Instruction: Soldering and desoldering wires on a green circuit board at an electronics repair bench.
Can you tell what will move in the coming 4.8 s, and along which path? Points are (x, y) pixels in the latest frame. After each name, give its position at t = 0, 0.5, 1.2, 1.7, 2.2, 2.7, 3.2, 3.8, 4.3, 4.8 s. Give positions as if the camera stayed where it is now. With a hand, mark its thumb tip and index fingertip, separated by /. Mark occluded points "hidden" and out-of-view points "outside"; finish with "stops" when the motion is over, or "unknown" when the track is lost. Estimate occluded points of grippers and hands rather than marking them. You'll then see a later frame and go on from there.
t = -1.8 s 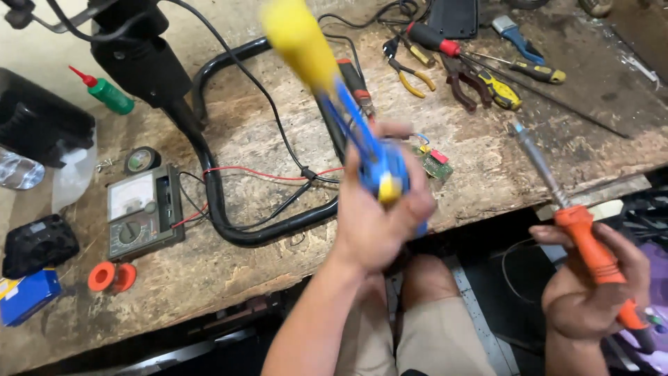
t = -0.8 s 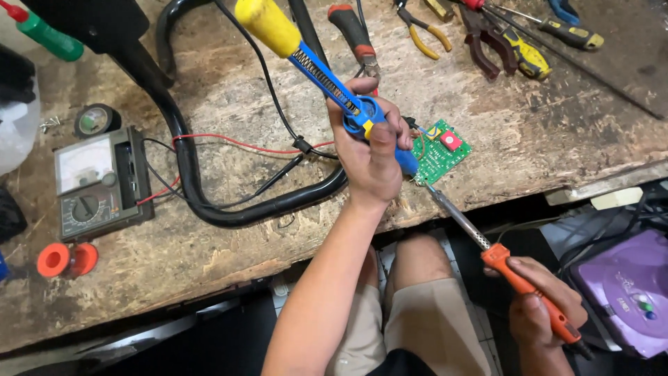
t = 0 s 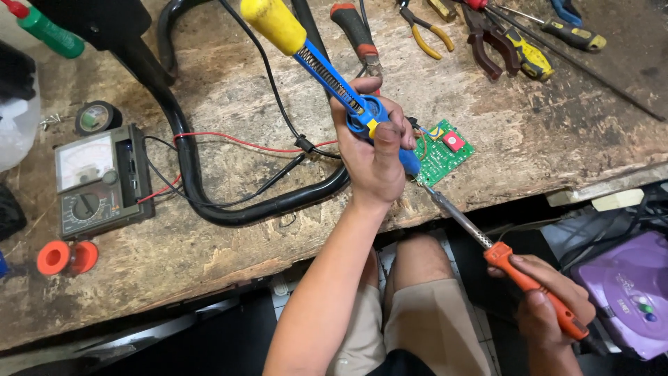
blue and yellow desoldering pump: (364, 113) (329, 159) (322, 169) (423, 281) (468, 252) (470, 319) (502, 244) (350, 131) (343, 133) (341, 138)
orange-handled soldering iron: (499, 256) (501, 251) (505, 250) (517, 246) (531, 240) (548, 234) (649, 209) (506, 256) (501, 253) (500, 253)
left hand: (388, 125)/(375, 91) (335, 188)/(336, 133) (326, 189)/(330, 145) (519, 309)/(533, 302) (504, 311)/(509, 307) (495, 313)/(491, 296) (518, 284)/(496, 227) (351, 160)/(353, 100) (345, 163)/(350, 105) (339, 165)/(345, 106)
right hand: (533, 294)/(518, 261) (536, 284)/(525, 256) (545, 285)/(531, 255) (620, 267)/(594, 230) unknown

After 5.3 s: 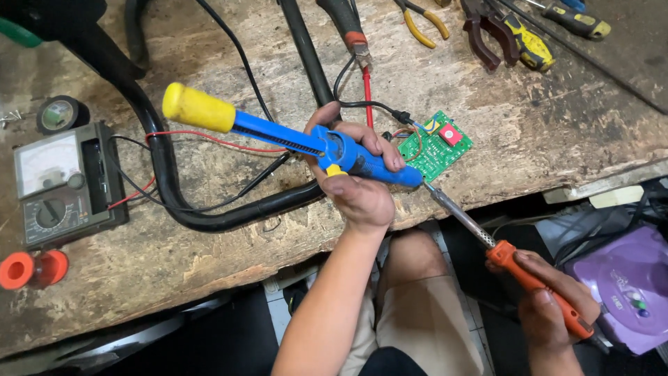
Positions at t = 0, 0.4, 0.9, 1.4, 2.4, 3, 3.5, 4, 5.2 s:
blue and yellow desoldering pump: (329, 149) (324, 173) (460, 334) (456, 340) (348, 127) (331, 137) (328, 142) (325, 149) (314, 136)
orange-handled soldering iron: (502, 254) (500, 253) (601, 230) (533, 275) (518, 264) (508, 261) (475, 277) (446, 280) (459, 283)
left hand: (333, 191)/(337, 113) (340, 203)/(339, 141) (453, 357)/(459, 319) (496, 321)/(491, 319) (348, 162)/(353, 87) (337, 169)/(343, 104) (333, 174)/(340, 108) (331, 182)/(335, 117) (317, 159)/(336, 117)
right hand: (539, 292)/(529, 259) (542, 293)/(528, 259) (648, 266)/(625, 242) (586, 362)/(536, 293) (566, 308)/(547, 270) (550, 303)/(538, 266) (489, 336)/(494, 289) (420, 326)/(454, 290) (454, 323)/(471, 297)

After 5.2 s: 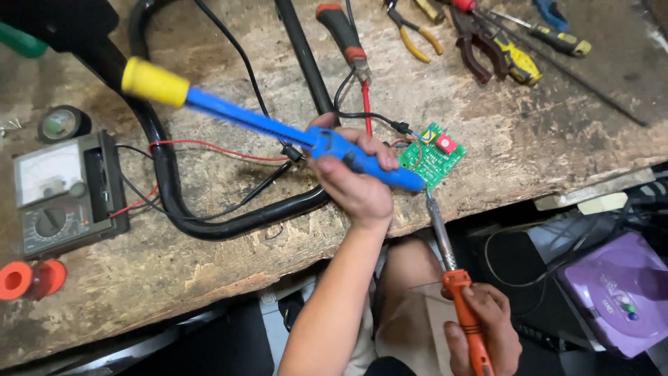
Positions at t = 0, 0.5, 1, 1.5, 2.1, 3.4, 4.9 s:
blue and yellow desoldering pump: (318, 141) (442, 313) (447, 355) (356, 177) (383, 155) (336, 156) (336, 170)
orange-handled soldering iron: (456, 282) (605, 247) (526, 289) outside (609, 254) (478, 288) (463, 288)
left hand: (323, 162)/(339, 123) (434, 332)/(440, 301) (488, 348)/(481, 332) (332, 130)/(355, 142) (450, 165)/(428, 148) (348, 187)/(346, 129) (338, 202)/(347, 142)
right hand: (453, 321)/(468, 295) (665, 311)/(629, 258) (556, 366)/(520, 313) outside (650, 309)/(633, 260) (487, 337)/(487, 297) (461, 325)/(465, 298)

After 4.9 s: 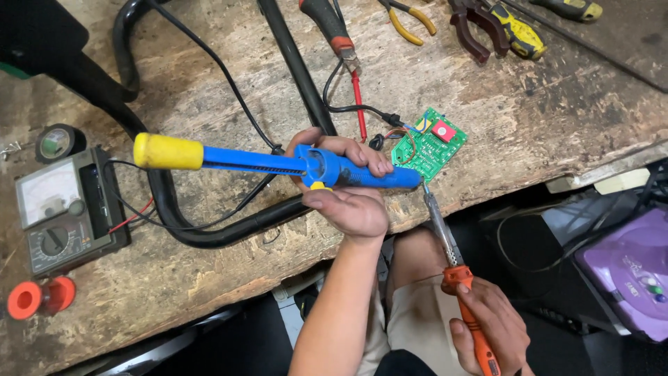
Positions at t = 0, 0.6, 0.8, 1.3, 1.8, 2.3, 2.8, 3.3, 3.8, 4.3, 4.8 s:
blue and yellow desoldering pump: (313, 166) (318, 204) (400, 216) (583, 12) (545, 20) (534, 24) (492, 27) stops
orange-handled soldering iron: (457, 278) (559, 263) (538, 243) outside (636, 84) (634, 86) (611, 17) (537, 44) (523, 101) (508, 106) (506, 103)
green circuit board: (429, 144) (429, 144) (429, 144) (442, 157) (445, 156) (454, 101) (401, 62) (400, 59) (403, 64) stops
left hand: (307, 201)/(320, 137) (295, 255)/(330, 170) (383, 270)/(428, 194) (430, 159)/(396, 127) (438, 148)/(402, 151) (427, 123)/(423, 113) (375, 64)/(371, 63) (371, 56)/(366, 57) (371, 58)/(366, 55) (372, 56)/(365, 55) (373, 62)/(367, 59)
right hand: (455, 315)/(460, 287) (549, 318)/(556, 282) (493, 291)/(526, 264) (608, 126)/(651, 98) (579, 121)/(617, 93) (574, 120)/(617, 87) (644, 46)/(646, 9) (560, 76)/(560, 40) (571, 96)/(544, 93) (556, 92)/(527, 96) (552, 92)/(527, 95)

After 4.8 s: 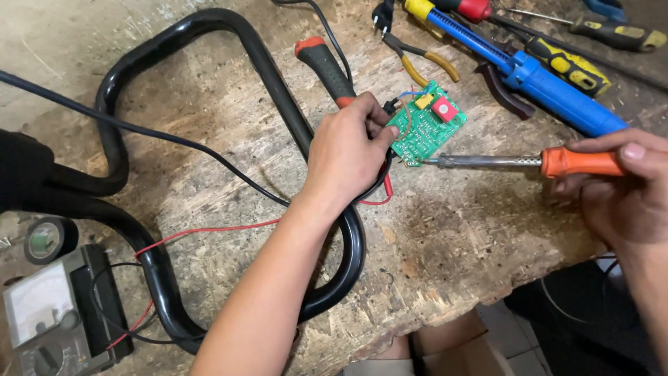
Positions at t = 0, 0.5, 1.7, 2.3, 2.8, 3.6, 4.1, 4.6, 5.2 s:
green circuit board: (426, 124) (422, 122) (422, 122) (422, 124) (421, 123) (411, 116) stops
left hand: (392, 132)/(385, 130) (390, 132)/(383, 129) (389, 132)/(383, 128) (390, 134)/(380, 128) (388, 133)/(378, 125) (380, 130)/(372, 126) stops

